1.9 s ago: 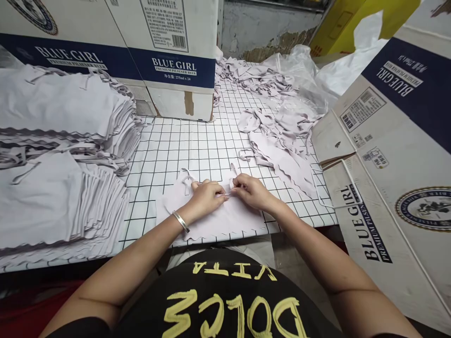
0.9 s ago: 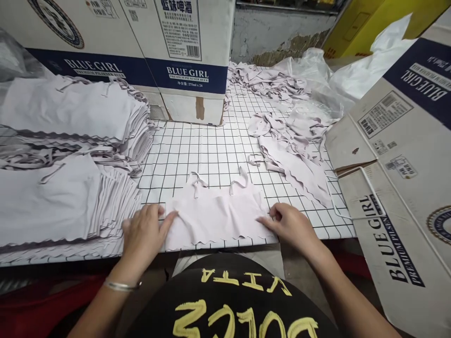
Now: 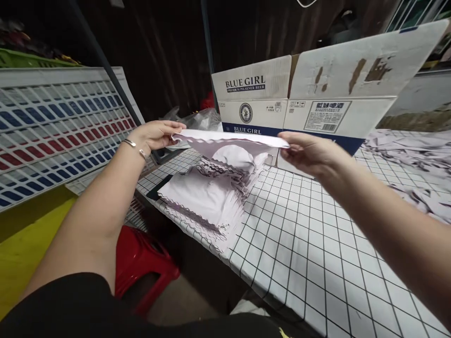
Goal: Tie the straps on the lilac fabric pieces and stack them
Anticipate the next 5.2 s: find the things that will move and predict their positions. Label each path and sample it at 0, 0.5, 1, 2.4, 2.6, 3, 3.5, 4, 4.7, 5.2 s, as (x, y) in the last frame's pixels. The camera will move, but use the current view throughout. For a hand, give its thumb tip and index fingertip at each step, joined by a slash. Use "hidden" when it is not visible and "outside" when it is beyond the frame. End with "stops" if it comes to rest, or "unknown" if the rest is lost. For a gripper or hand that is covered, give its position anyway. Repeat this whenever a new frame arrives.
lilac fabric piece with straps: (229, 143) (198, 191) (197, 190) (201, 191) (201, 189) (201, 193) (201, 196) (199, 196) (213, 200) (213, 200)
left hand: (181, 132)/(185, 129) (171, 185)/(173, 182) (190, 171)/(187, 165) (184, 185)/(181, 191) unknown
right hand: (279, 138)/(281, 136) (220, 210)/(222, 210) (208, 218)/(206, 197) (219, 200)/(229, 204) (218, 197)/(228, 199) (220, 203)/(225, 208) (217, 203)/(225, 180) (207, 202)/(208, 184) (322, 249)/(315, 232) outside

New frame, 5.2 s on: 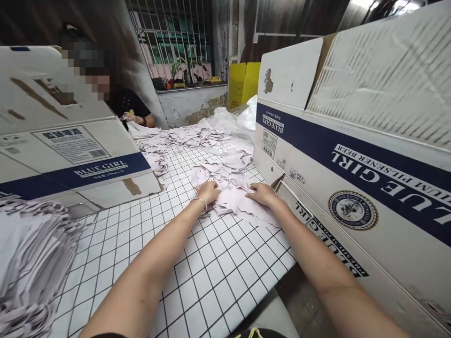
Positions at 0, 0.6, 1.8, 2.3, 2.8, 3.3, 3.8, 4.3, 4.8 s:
lilac fabric piece with straps: (236, 202) (193, 247) (174, 298) (181, 229) (188, 287) (172, 325) (179, 307) outside outside
left hand: (222, 190)/(219, 188) (156, 260)/(152, 251) (167, 247)/(165, 247) (125, 233)/(121, 232) outside (135, 317)/(129, 315) (159, 218)/(160, 217) (136, 211)/(146, 203) (152, 241)/(173, 230)
right hand: (247, 193)/(250, 191) (229, 223)/(233, 219) (158, 233)/(176, 224) (234, 170)/(235, 168) (251, 248)/(248, 250) (211, 321)/(199, 297) outside/(175, 313) (184, 310)/(174, 291) (155, 255)/(153, 260)

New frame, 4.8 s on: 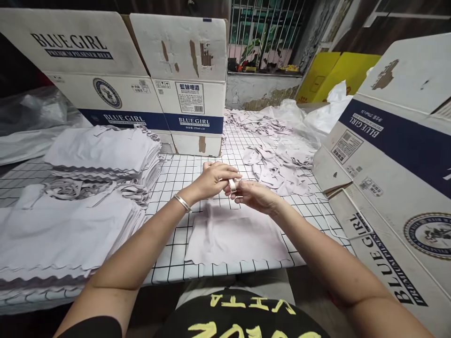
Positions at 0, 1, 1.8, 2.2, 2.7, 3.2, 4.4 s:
lilac fabric piece with straps: (234, 235) (227, 234) (222, 241) (221, 242) stops
left hand: (226, 180)/(241, 180) (200, 231)/(195, 225) (203, 229)/(202, 234) (200, 230)/(199, 235) (200, 230)/(200, 236) (201, 225)/(201, 229) (199, 233)/(197, 237)
right hand: (236, 186)/(228, 191) (226, 193)/(229, 193) (200, 223)/(207, 211) (199, 225)/(207, 214) (202, 220)/(208, 212) (201, 222)/(203, 216) (197, 228)/(203, 217)

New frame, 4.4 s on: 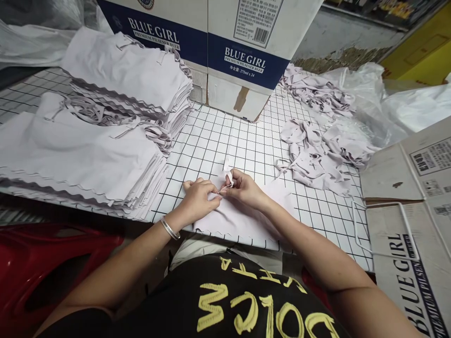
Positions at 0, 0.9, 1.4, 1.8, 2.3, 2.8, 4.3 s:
lilac fabric piece with straps: (240, 216) (241, 217) (241, 218) (240, 213) (246, 210) (246, 213) (258, 220)
left hand: (220, 197)/(217, 201) (218, 197)/(217, 201) (218, 197)/(217, 201) (219, 200)/(217, 189) (215, 246)/(231, 225) (283, 179)/(271, 180) (267, 200)/(257, 196)
right hand: (221, 193)/(229, 184) (219, 194)/(229, 185) (224, 194)/(229, 189) (226, 172)/(229, 172) (220, 145)/(231, 142) (255, 236)/(253, 211) (302, 184)/(304, 189)

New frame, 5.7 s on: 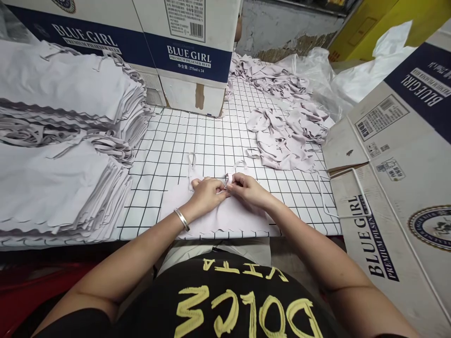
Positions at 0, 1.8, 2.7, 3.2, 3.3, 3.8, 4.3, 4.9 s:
lilac fabric piece with straps: (218, 212) (112, 121) outside (65, 154) stops
lilac fabric piece with straps: hidden hidden hidden hidden hidden (272, 117) (260, 114) (241, 165)
left hand: (230, 193)/(222, 197) outside outside unknown
right hand: (227, 185)/(234, 189) (211, 94)/(208, 86) (37, 215)/(37, 192) (116, 191)/(104, 162) (180, 162)/(179, 147) (277, 107)/(279, 109) (291, 103)/(293, 107) (254, 136)/(257, 143)

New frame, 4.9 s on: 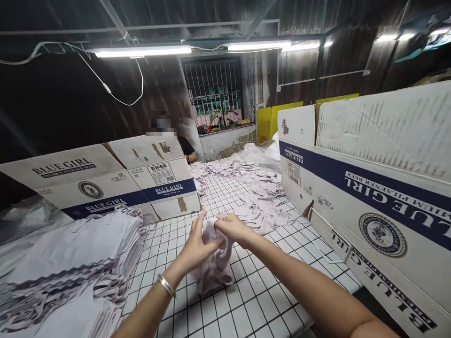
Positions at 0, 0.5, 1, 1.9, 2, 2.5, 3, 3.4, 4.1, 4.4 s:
lilac fabric piece with straps: (214, 253) (229, 280) (221, 252) (235, 279) (236, 279) (209, 222) (214, 235) (231, 302) (228, 306) (227, 305)
left hand: (217, 237)/(210, 215) (192, 235)/(226, 244) unknown
right hand: (215, 227)/(217, 231) (228, 230)/(225, 242) (254, 211)/(261, 214) (282, 263)/(277, 257) (279, 255)/(276, 249) (245, 212)/(249, 205) (257, 227)/(257, 220) (293, 299)/(289, 294) (218, 332)/(212, 315) (219, 335)/(212, 319)

